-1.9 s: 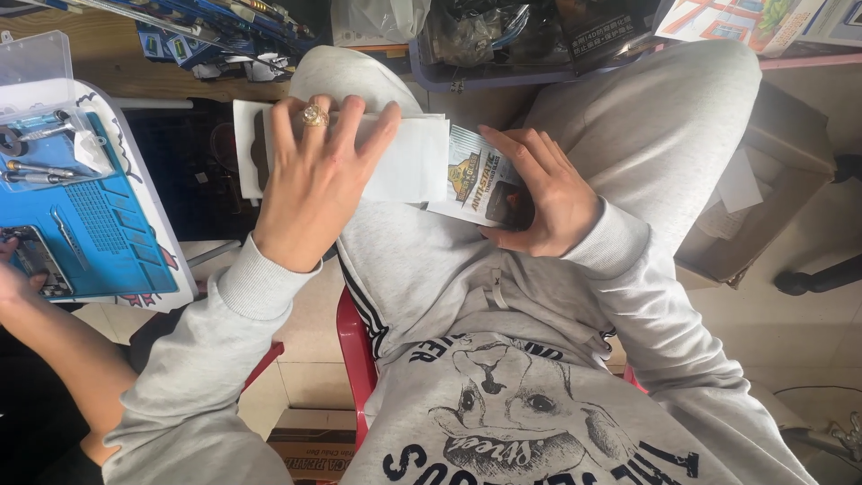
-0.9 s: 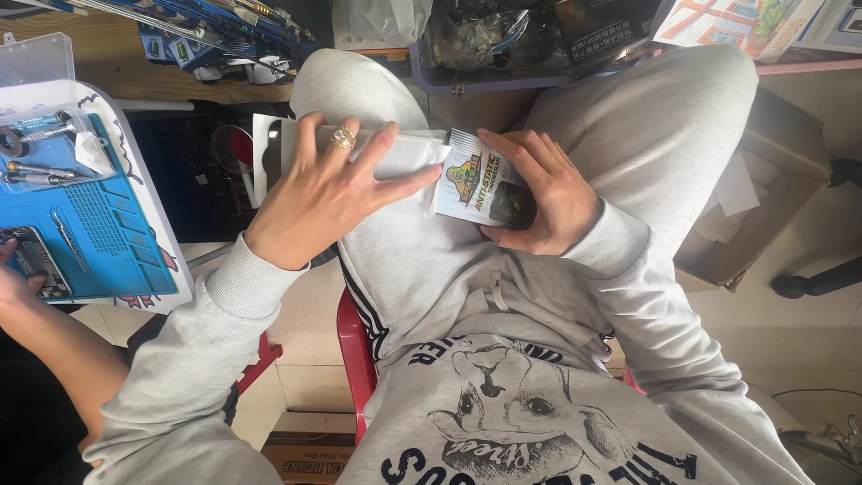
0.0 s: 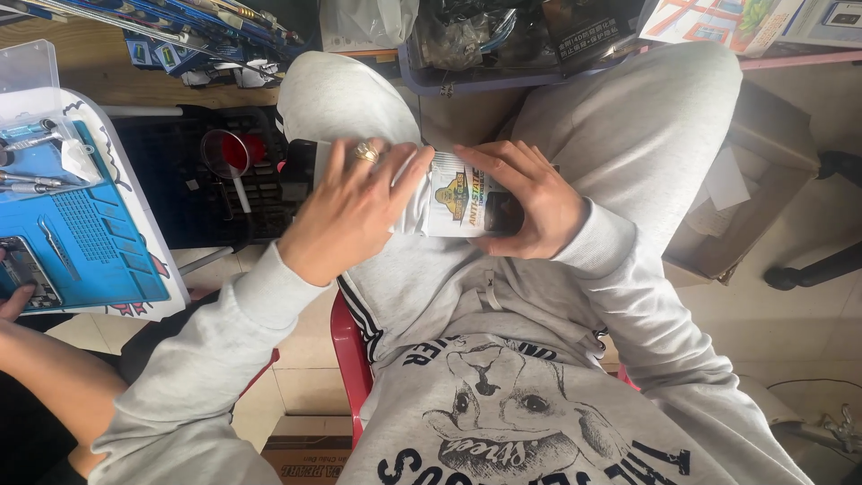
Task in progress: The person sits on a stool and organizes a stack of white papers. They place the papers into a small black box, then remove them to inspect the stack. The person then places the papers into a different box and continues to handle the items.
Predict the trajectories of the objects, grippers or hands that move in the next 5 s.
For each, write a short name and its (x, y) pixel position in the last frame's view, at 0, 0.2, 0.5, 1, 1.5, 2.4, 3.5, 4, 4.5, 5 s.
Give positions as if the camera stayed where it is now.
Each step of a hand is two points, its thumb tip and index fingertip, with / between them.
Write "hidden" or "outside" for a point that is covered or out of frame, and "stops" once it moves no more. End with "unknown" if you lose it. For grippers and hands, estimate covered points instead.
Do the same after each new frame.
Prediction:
anti-static screen protector box: (465, 198) (463, 196) (462, 194) (459, 194) (459, 193) (460, 206) (477, 242) (455, 276) (464, 265) (474, 248)
white paper sleeves: (377, 186) (374, 188) (366, 186) (358, 186) (335, 176) (354, 188) (385, 210) (422, 182) (453, 198) (515, 165)
left hand: (382, 195)/(431, 153) (386, 238)/(407, 147) (364, 233)/(358, 141) (358, 231)/(345, 150) (314, 207)/(274, 144) (309, 202)/(287, 126) (391, 247)/(394, 141) (432, 226)/(453, 136) (397, 187)/(441, 140) (432, 183)/(461, 160)
right hand: (473, 240)/(456, 148) (470, 238)/(460, 149) (471, 238)/(459, 151) (468, 236)/(456, 149) (467, 236)/(456, 148) (463, 244)/(437, 155) (441, 273)/(448, 174) (446, 260)/(466, 174) (489, 206)/(482, 185) (546, 178)/(543, 170)

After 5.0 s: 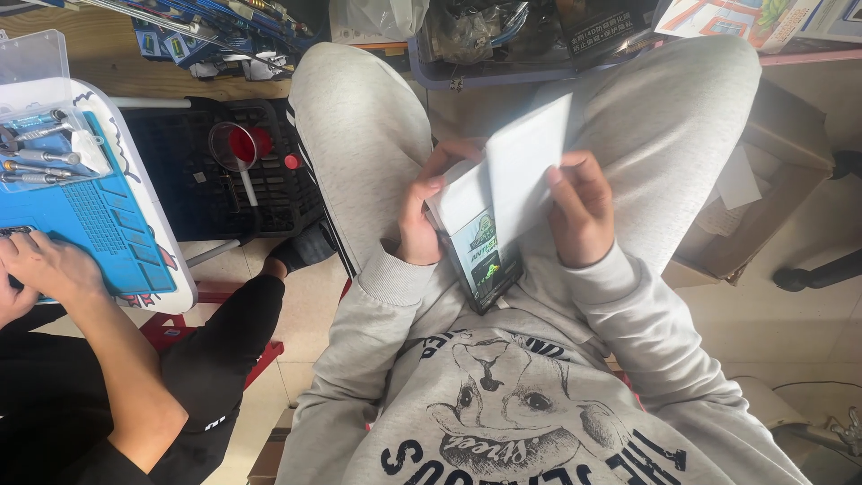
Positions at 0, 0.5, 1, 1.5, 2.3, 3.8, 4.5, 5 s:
anti-static screen protector box: (481, 245) (496, 254) (505, 255) (508, 251) (506, 252) (496, 252) stops
white paper sleeves: (523, 162) (566, 152) (577, 152) (566, 155) (514, 202) (491, 199) hidden hidden
left hand: (439, 179)/(469, 156) (468, 182)/(509, 161) (486, 193)/(532, 158) (516, 204)/(544, 150) (466, 178)/(536, 148) (459, 168)/(523, 131) (468, 168)/(527, 130) (504, 194)/(534, 141)
right hand: (554, 175)/(551, 167) (572, 162)/(595, 154) (585, 166)/(607, 152) (569, 174)/(592, 149) (528, 212)/(522, 186) (492, 235)/(490, 207) (485, 242)/(488, 222) (514, 204)/(507, 182)

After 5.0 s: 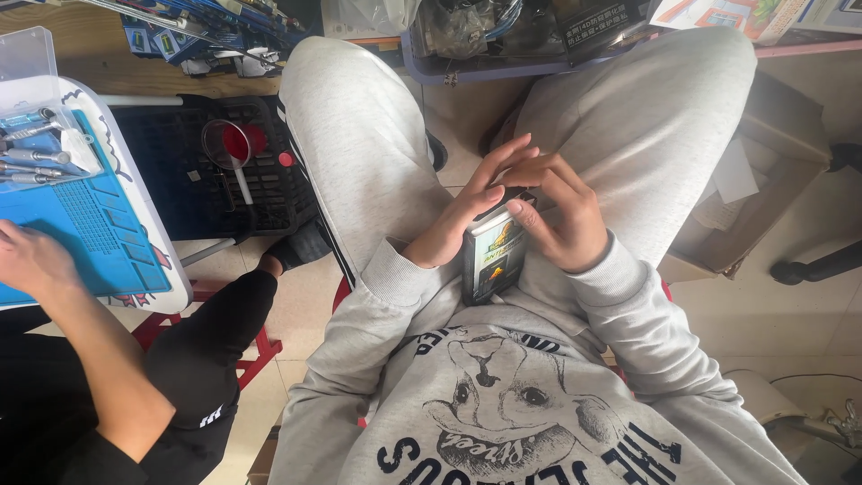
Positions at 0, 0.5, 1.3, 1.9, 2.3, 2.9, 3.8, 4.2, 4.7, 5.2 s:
anti-static screen protector box: (493, 253) (491, 249) (487, 250) (479, 250) (428, 243) (259, 107) outside hidden hidden hidden
left hand: (498, 190)/(528, 136) (485, 219)/(497, 191) (472, 230)/(481, 224) (476, 243)/(474, 210) (399, 273)/(390, 268) (275, 190)/(308, 172) (124, 7)/outside outside/(207, 37) (441, 71)/(431, 66) (456, 67)/(445, 70)
right hand: (508, 200)/(501, 177) (512, 205)/(505, 194) (513, 206)/(503, 204) (509, 218)/(503, 162) (451, 229)/(438, 186) (341, 59)/(292, 36) (418, 115)/(402, 76) (418, 118)/(408, 78) (627, 78)/(614, 53) (659, 178)/(650, 176)

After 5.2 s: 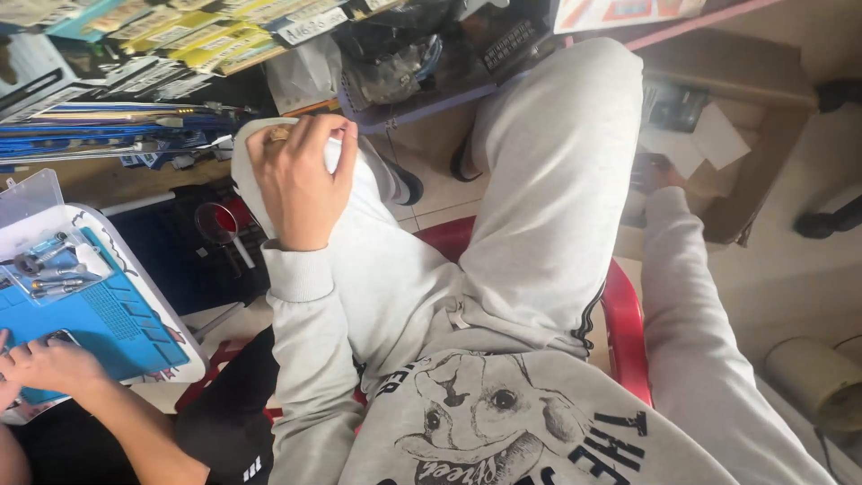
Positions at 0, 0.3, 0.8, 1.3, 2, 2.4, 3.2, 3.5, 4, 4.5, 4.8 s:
dark screen protector box with white label: (673, 106) (673, 106) (684, 95) (698, 107) (471, 108) (422, 200) (418, 213) (435, 216) (435, 219) stops
left hand: (354, 126)/(345, 130) (359, 120)/(355, 120) (362, 117)/(355, 122) (360, 123)/(355, 131) (370, 217)/(359, 200) (404, 221)/(393, 212) (418, 197)/(402, 183) (411, 193)/(411, 182) (408, 188)/(412, 175) (401, 191)/(417, 182) (408, 186)/(410, 172)
right hand: (640, 157)/(633, 156) (648, 151)/(636, 155) (648, 87)/(636, 103) (701, 113)/(696, 101) (480, 174)/(501, 136) (454, 217)/(436, 204) (404, 267)/(415, 249) (406, 264)/(419, 250) (408, 259)/(419, 253) (432, 236)/(439, 234) (451, 229)/(442, 239)

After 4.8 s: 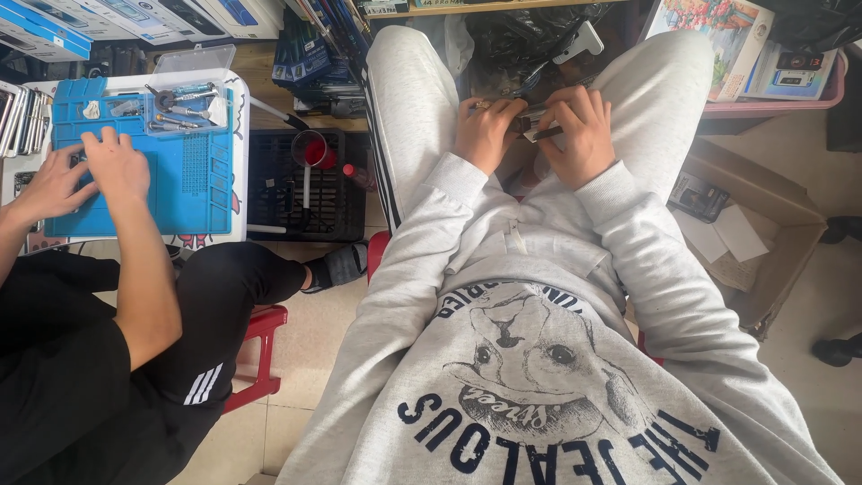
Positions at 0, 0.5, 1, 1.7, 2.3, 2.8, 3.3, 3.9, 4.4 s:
dark screen protector box with white label: (539, 124) (535, 101) (547, 105) (550, 95) (499, 68) (489, 124) (538, 199) stops
stack of white sleeved screen protectors: hidden hidden hidden hidden (574, 101) (580, 82) (561, 92) (519, 114) (501, 109)
left hand: (508, 130)/(522, 106) (535, 111)/(513, 92) (543, 116)/(536, 80) (574, 149)/(544, 36) (503, 116)/(478, 2) (472, 59)/(508, 72) (550, 146)/(540, 107) (516, 100)/(524, 95) (493, 99)/(500, 99)
right hand: (550, 135)/(548, 126) (562, 110)/(570, 113) (549, 107)/(575, 72) (575, 94)/(568, 100) (588, 86)/(568, 77) (613, 77)/(601, 75) (599, 78)/(592, 78) (531, 117)/(570, 102) (548, 178)/(542, 157)

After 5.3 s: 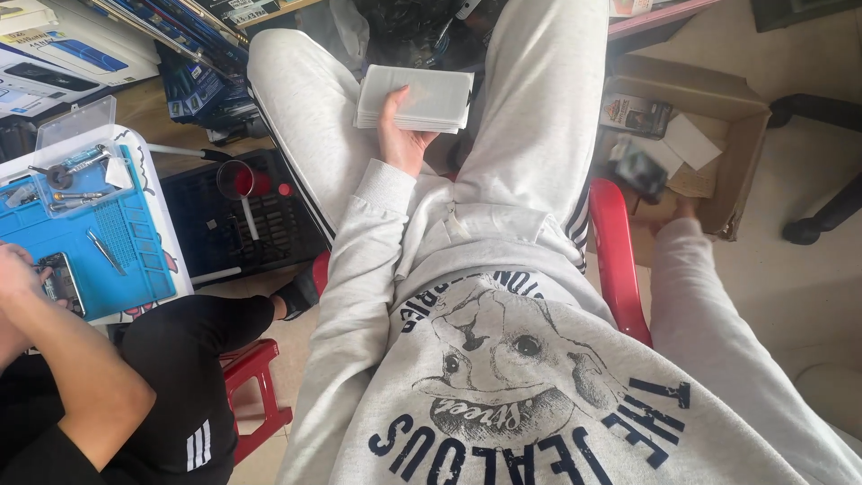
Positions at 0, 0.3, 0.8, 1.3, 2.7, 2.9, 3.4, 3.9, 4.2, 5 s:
stack of white sleeved screen protectors: (415, 100) (416, 103) (396, 101) (432, 77) (431, 122) (424, 116) (436, 156) (435, 161) stops
single white sleeved screen protector: hidden hidden hidden hidden (471, 105) (470, 98) (464, 114) (465, 123) (464, 125) (469, 131)
left hand: (406, 91)/(414, 87) (405, 94)/(416, 89) (387, 93)/(390, 88) (453, 108)/(443, 81) (426, 95)/(442, 88) (414, 90)/(414, 87) (441, 99)/(450, 85) (465, 123)/(468, 102) (465, 123)/(468, 104) (470, 128)/(474, 116)
right hand: (680, 187)/(684, 197) (683, 165)/(686, 170) (490, 32)/(489, 32) (475, 41)/(467, 39) (479, 44)/(480, 48) (485, 37)/(485, 39) (460, 55)/(464, 54) (465, 65)/(464, 67) (460, 70)/(463, 69) (486, 39)/(496, 39)

